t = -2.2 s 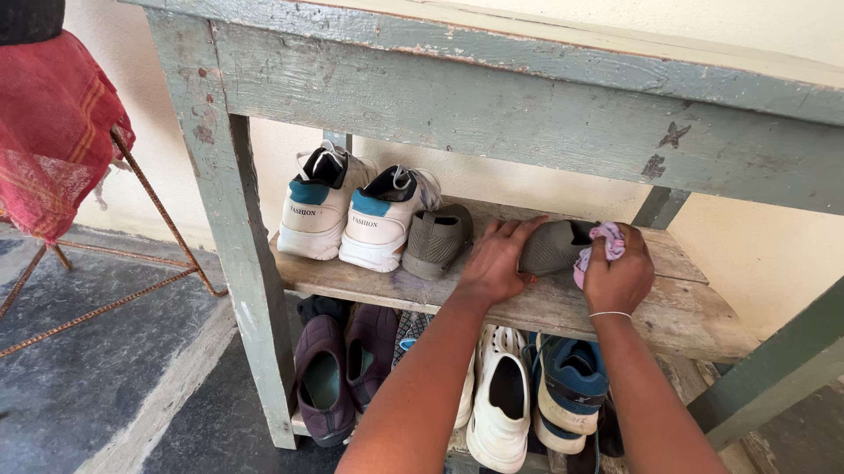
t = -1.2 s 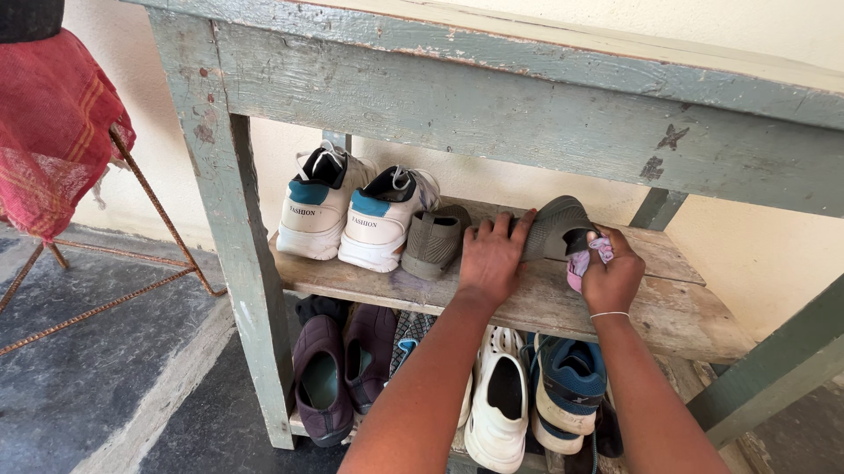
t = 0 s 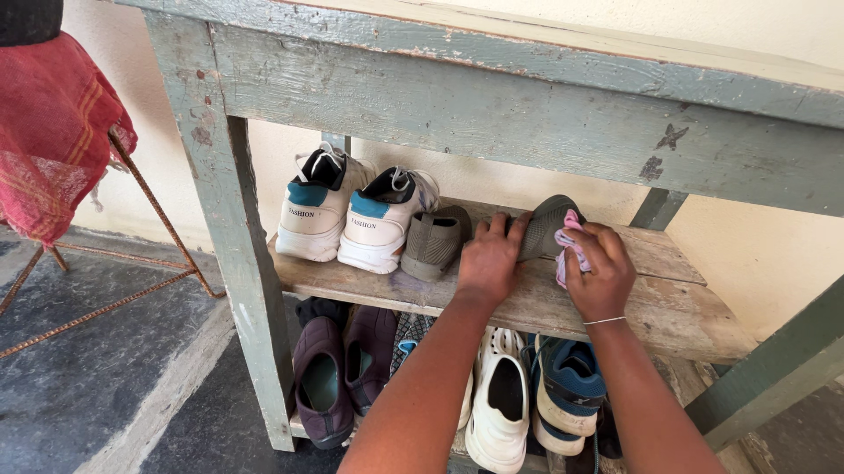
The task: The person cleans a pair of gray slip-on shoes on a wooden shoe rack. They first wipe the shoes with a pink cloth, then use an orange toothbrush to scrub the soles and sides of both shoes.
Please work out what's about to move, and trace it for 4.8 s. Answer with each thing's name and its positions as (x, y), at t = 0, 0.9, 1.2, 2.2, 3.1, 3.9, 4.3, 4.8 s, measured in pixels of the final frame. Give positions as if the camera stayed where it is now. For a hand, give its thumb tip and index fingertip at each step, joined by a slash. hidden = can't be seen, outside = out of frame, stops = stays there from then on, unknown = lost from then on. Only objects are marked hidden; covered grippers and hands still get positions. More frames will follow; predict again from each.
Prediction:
pink cloth: (570, 246) (569, 246) (583, 246) (565, 264) (561, 257) (561, 259) (568, 255) (571, 259)
right hand: (572, 251)/(570, 234) (572, 244)/(571, 230) (588, 244)/(588, 224) (561, 255)/(568, 221) (556, 260)/(571, 217) (555, 264)/(570, 234) (559, 257)/(580, 234) (568, 260)/(574, 243)

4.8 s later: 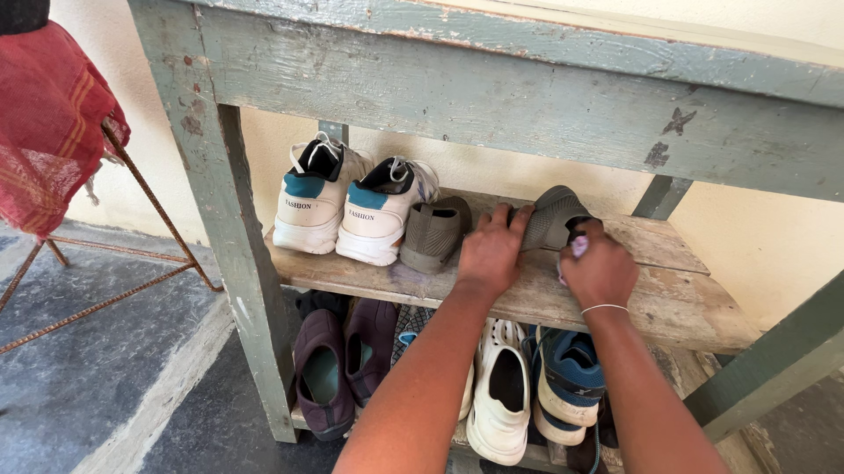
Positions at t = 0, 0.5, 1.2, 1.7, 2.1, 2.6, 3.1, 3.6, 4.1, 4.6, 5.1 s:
gray slip-on shoe: (550, 217) (546, 212) (559, 226) (551, 215) (557, 220) (562, 230) (558, 222) (552, 217) (541, 212) (535, 220) (510, 216)
pink cloth: (575, 250) (584, 271) (571, 269) (580, 269) (574, 270) (574, 275) (576, 272) (578, 270) (562, 271) (621, 267) (621, 267)
left hand: (506, 268)/(525, 206) (519, 256)/(517, 199) (510, 261)/(539, 209) (520, 258)/(522, 201) (513, 262)/(528, 206) (510, 262)/(540, 211) (513, 260)/(529, 204) (518, 259)/(521, 203) (519, 257)/(508, 200) (532, 268)/(521, 206) (539, 261)/(513, 238)
right hand: (572, 252)/(578, 234) (612, 252)/(616, 228) (583, 245)/(580, 241) (599, 242)/(596, 236) (583, 231)/(606, 249) (584, 238)/(601, 251) (595, 244)/(595, 246) (612, 234)/(609, 225) (565, 244)/(572, 246) (549, 246)/(555, 237) (545, 248)/(544, 234)

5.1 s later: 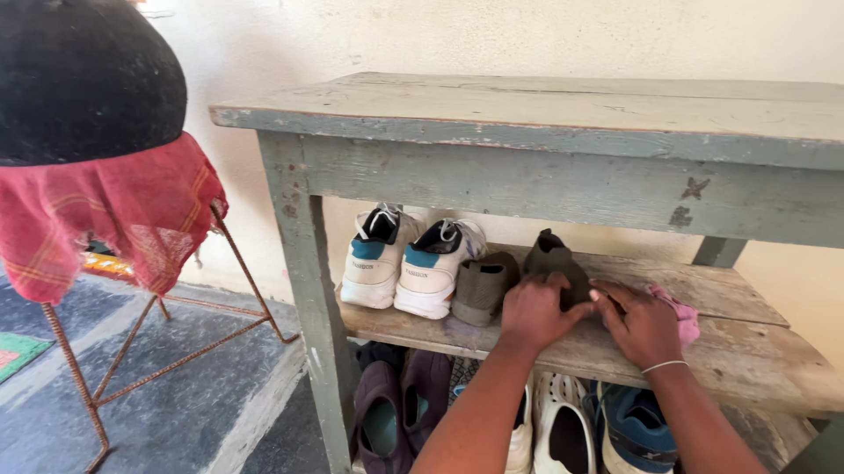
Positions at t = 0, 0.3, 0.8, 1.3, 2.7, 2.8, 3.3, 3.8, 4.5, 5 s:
gray slip-on shoe: (557, 266) (568, 279) (567, 277) (569, 276) (571, 279) (570, 278) (568, 283) (572, 285) (567, 275) (579, 274)
left hand: (590, 310)/(562, 287) (557, 280)/(556, 268) (584, 318)/(585, 279) (583, 321)/(590, 291) (547, 303)/(541, 246) (552, 303)/(540, 248) (579, 309)/(541, 264) (578, 305)/(543, 274) (568, 302)/(557, 296) (560, 288)/(557, 288)
right hand: (594, 297)/(593, 282) (616, 294)/(614, 285) (609, 305)/(597, 294) (598, 305)/(601, 301) (584, 321)/(603, 255) (586, 322)/(601, 260) (574, 320)/(587, 271) (579, 319)/(605, 297) (576, 314)/(599, 261) (605, 309)/(625, 271)

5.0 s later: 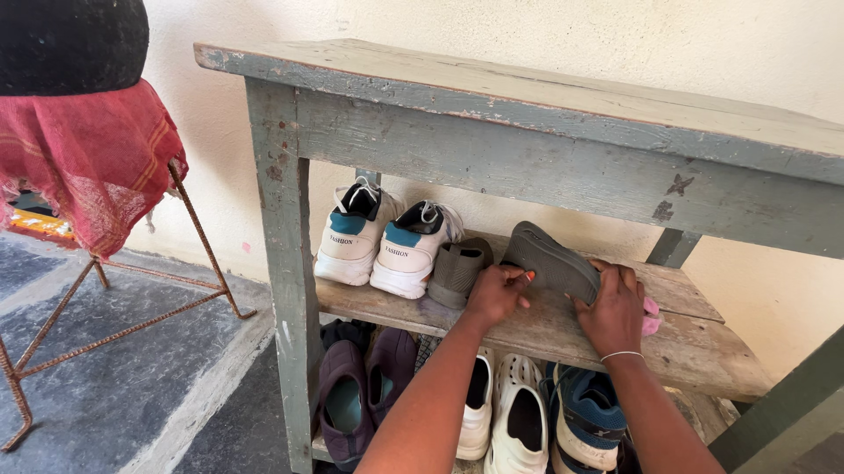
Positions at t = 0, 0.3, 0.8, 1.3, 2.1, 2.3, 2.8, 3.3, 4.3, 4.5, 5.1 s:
gray slip-on shoe: (550, 265) (547, 263) (545, 264) (556, 260) (556, 274) (557, 277) (565, 277) (566, 262) (563, 251) (553, 270) (550, 255)
pink cloth: (650, 315) (650, 315) (650, 315) (650, 315) (650, 315) (650, 315) (650, 315) (650, 315) (650, 315) (650, 315) (634, 302)
left hand: (531, 277)/(527, 277) (530, 266)/(527, 283) (531, 276)/(525, 279) (526, 277)/(529, 276) (550, 302)/(509, 246) (545, 307)/(522, 241) (542, 308)/(521, 252) (542, 283)/(511, 251) (548, 271)/(534, 237) (544, 294)/(527, 251) (539, 284)/(534, 246)
right hand: (571, 299)/(593, 265) (564, 303)/(589, 272) (549, 302)/(589, 262) (571, 286)/(586, 260) (588, 305)/(605, 251) (586, 304)/(609, 248) (582, 289)/(626, 246) (583, 282)/(634, 245) (571, 302)/(586, 244) (575, 307)/(572, 253) (609, 300)/(644, 274)

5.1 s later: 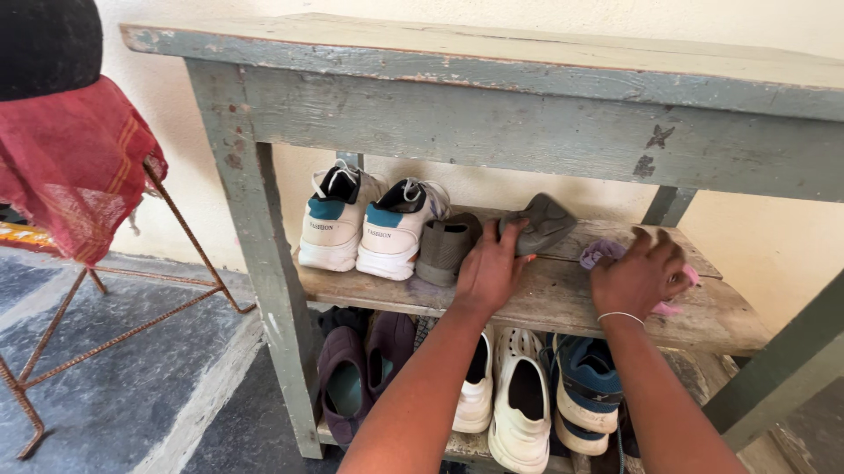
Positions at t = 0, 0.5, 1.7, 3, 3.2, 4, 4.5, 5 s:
gray slip-on shoe: (538, 225) (525, 238) (518, 206) (523, 236) (528, 239) stops
pink cloth: (626, 266) (639, 268) (761, 343) (650, 281) stops
left hand: (529, 256)/(521, 218) (526, 261)/(515, 230) (512, 239)/(492, 208) (502, 239)/(493, 221) (509, 262)/(511, 231) (519, 285)/(535, 237) stops
right hand: (605, 266)/(639, 236) (596, 268)/(636, 253) (750, 306)/(758, 308) (545, 277)/(547, 272) (543, 284)/(545, 279) (551, 289)/(540, 258) (553, 276)/(547, 264) (549, 266)/(546, 262)

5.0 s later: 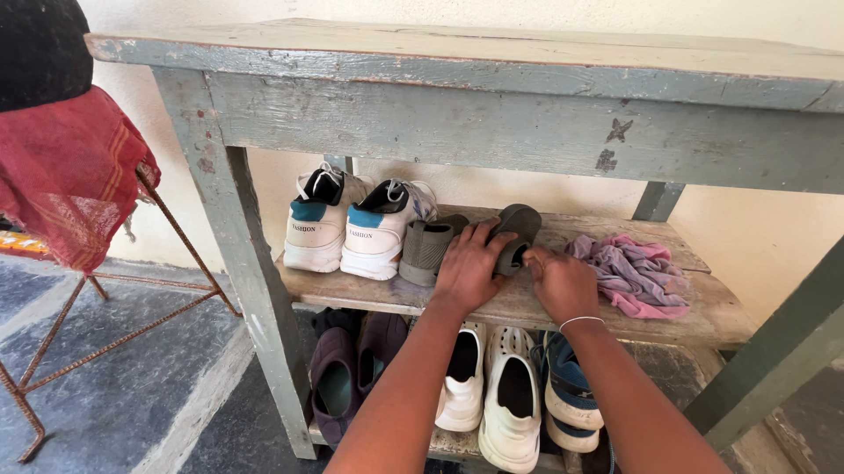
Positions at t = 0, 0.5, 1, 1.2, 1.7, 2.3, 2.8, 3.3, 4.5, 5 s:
right hand: (530, 260)/(527, 256) (529, 273)/(520, 267) (528, 272)/(526, 265) (533, 268)/(534, 247) (536, 270)/(538, 241) (530, 258)/(532, 254) (535, 260)/(531, 250) (538, 273)/(534, 267) (540, 265)/(536, 253) (539, 265)/(535, 255)

